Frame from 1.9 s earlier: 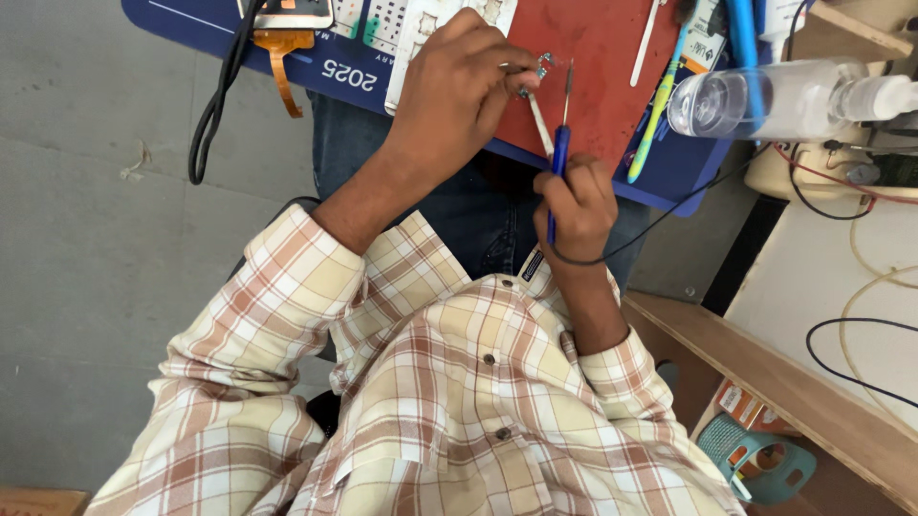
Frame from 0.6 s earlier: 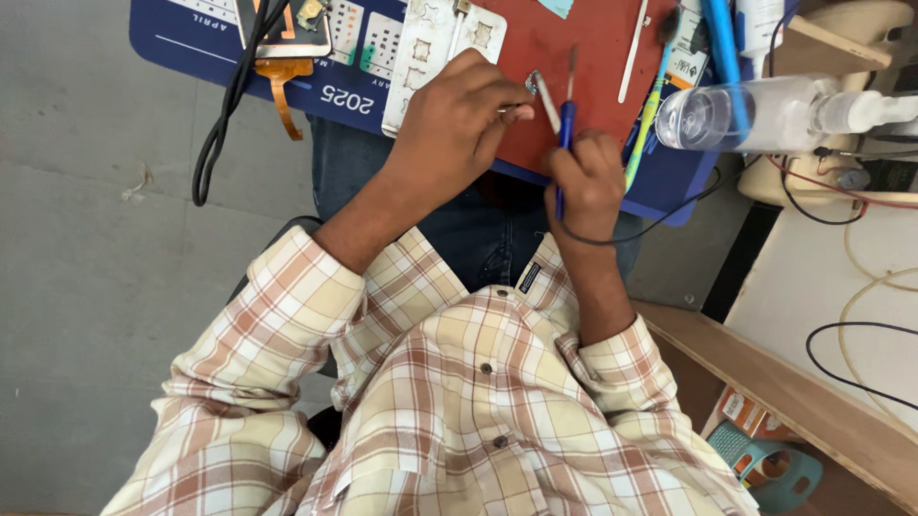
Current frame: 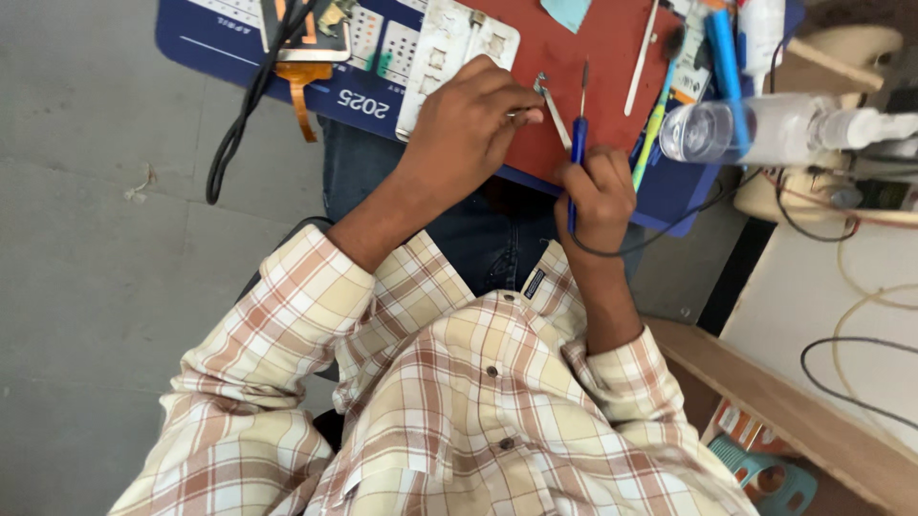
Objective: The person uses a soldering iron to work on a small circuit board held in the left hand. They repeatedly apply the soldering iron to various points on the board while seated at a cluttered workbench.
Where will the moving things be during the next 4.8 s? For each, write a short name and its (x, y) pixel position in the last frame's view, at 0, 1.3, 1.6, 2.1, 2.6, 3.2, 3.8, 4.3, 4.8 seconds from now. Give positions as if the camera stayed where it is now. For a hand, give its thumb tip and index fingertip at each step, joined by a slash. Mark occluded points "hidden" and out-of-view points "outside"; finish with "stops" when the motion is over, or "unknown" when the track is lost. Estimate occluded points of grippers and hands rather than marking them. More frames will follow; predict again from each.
blue soldering iron: (578, 140) outside outside outside (762, 43) (601, 101) (606, 111) (647, 142) (623, 150)
metal tweezers: (516, 113) (504, 86) (506, 83) (517, 87) (521, 83) (540, 119) (552, 112) (539, 116) (541, 139)
light teal cloth: (565, 11) hidden outside outside (688, 40) (683, 62) stops
left hand: (534, 115)/(534, 104) (519, 90)/(518, 82) (526, 83)/(526, 75) (538, 88)/(538, 83) (554, 87)/(545, 84) (568, 137)/(557, 126) (572, 134)/(561, 123) (556, 120)/(559, 114) (544, 134)/(556, 128)
right hand: (570, 185)/(565, 173) outside outside (641, 50)/(642, 49) (697, 75)/(714, 54) (553, 147)/(574, 141) (553, 158)/(580, 159) (639, 160)/(663, 126) (622, 163)/(628, 135)

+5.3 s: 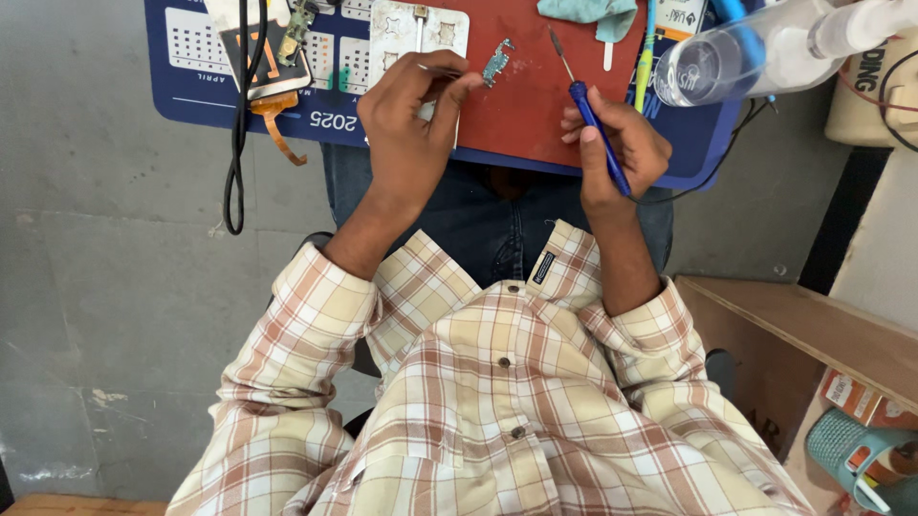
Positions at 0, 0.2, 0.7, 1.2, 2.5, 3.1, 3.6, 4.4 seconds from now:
blue soldering iron: (587, 109) (586, 108) (584, 107) (581, 107) (699, 75) (629, 106) (657, 287) (537, 139)
small teal circuit board: (496, 63) (496, 63) (494, 60) (497, 57) (490, 78) (437, 74) (479, 80) (481, 69)
metal tweezers: (442, 70) (442, 70) (442, 69) (463, 47) (459, 77) (380, 67) (429, 76) (438, 67)
left hand: (482, 66)/(468, 60) (479, 64)/(465, 60) (476, 72)/(461, 67) (490, 65)/(467, 64) (451, 74)/(458, 60) (405, 78)/(402, 74) (456, 79)/(451, 76) (453, 74)/(445, 66)
right hand: (590, 120)/(590, 91) (590, 120)/(590, 91) (588, 117)/(588, 91) (585, 118)/(583, 95) (722, 110)/(710, 54) outside/(635, 386) unknown

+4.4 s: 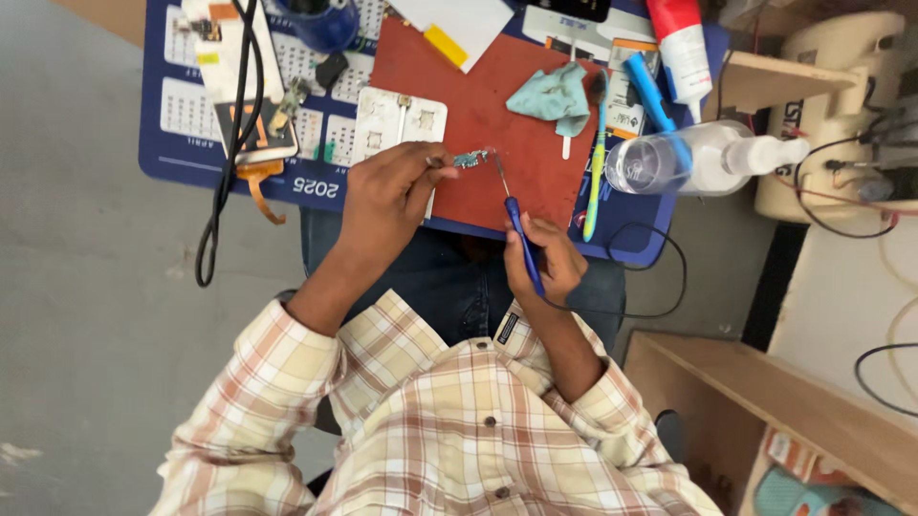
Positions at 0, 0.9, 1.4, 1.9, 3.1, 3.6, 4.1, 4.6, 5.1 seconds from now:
blue soldering iron: (518, 222) (498, 221) stops
metal tweezers: (438, 161) (447, 162) (450, 169) stops
right hand: (515, 231)/(525, 224) (496, 229)/(505, 236) (507, 230)/(514, 237) stops

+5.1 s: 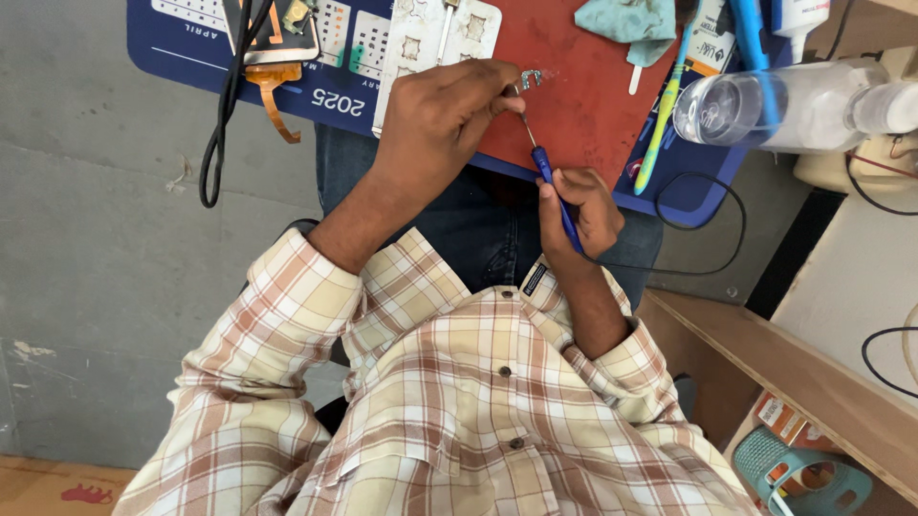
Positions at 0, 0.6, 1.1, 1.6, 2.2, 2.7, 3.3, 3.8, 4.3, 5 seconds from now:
left hand: (522, 101)/(512, 80) (521, 98)/(513, 79) (521, 99)/(512, 81) (515, 95)/(512, 74) (516, 95)/(509, 78) (517, 97)/(507, 80) (516, 98)/(506, 81) (515, 97)/(508, 77) (505, 92)/(506, 75) (513, 95)/(510, 78)
right hand: (547, 176)/(555, 184) (553, 177)/(561, 183) (550, 173)/(558, 179) (554, 167)/(559, 170) (550, 166)/(556, 168) (548, 166)/(554, 168) (549, 167)/(555, 169) (548, 170)/(553, 171) (550, 168)/(558, 172) (552, 164)/(559, 164)

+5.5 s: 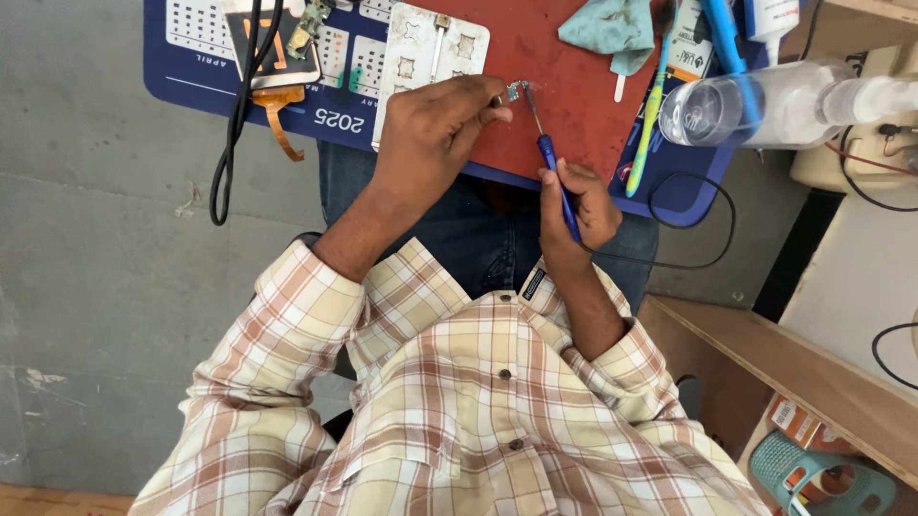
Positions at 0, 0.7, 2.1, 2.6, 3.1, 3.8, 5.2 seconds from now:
blue soldering iron: (549, 158) (553, 159) outside hidden hidden outside outside
small teal circuit board: (515, 90) (514, 91) (511, 85) (503, 69) (502, 68) (506, 69) (505, 75)
metal tweezers: (496, 102) (496, 102) (497, 95) (491, 81) stops
light teal cloth: (610, 27) (610, 27) (610, 27) (610, 27) (610, 27) outside outside
left hand: (506, 108)/(498, 94) (501, 109)/(498, 94) (486, 103)/(497, 85) (483, 91)/(493, 67) stops
right hand: (551, 170)/(556, 169) (556, 169)/(560, 172) outside outside unknown

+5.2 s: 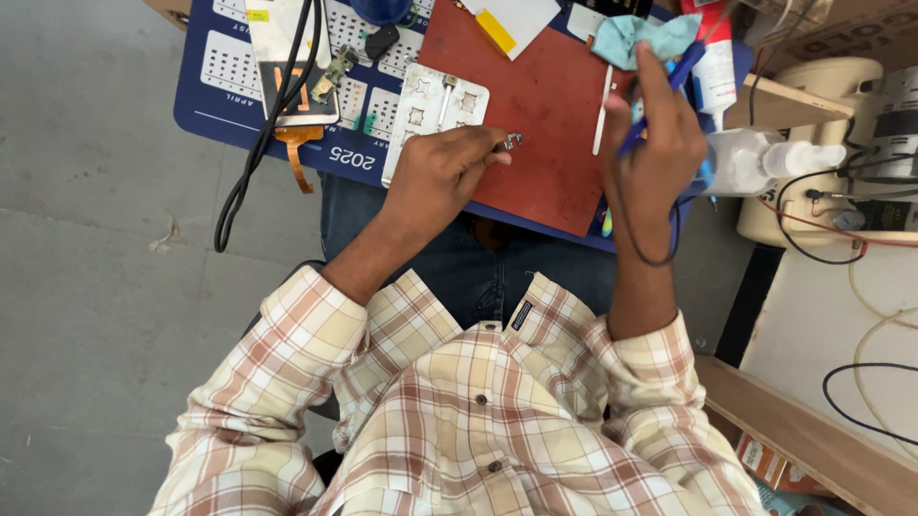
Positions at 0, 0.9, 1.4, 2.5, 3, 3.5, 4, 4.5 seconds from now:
blue soldering iron: (683, 69) (556, 203) (555, 203) (565, 202) (560, 197) stops
light teal cloth: (641, 39) (629, 60) stops
right hand: (611, 101)/(643, 55) (565, 208)/(565, 209) (569, 206)/(566, 210) (581, 213)/(596, 223) (572, 209)/(573, 209) (573, 210)/(573, 211) (571, 209)/(571, 209) (563, 208)/(566, 205)

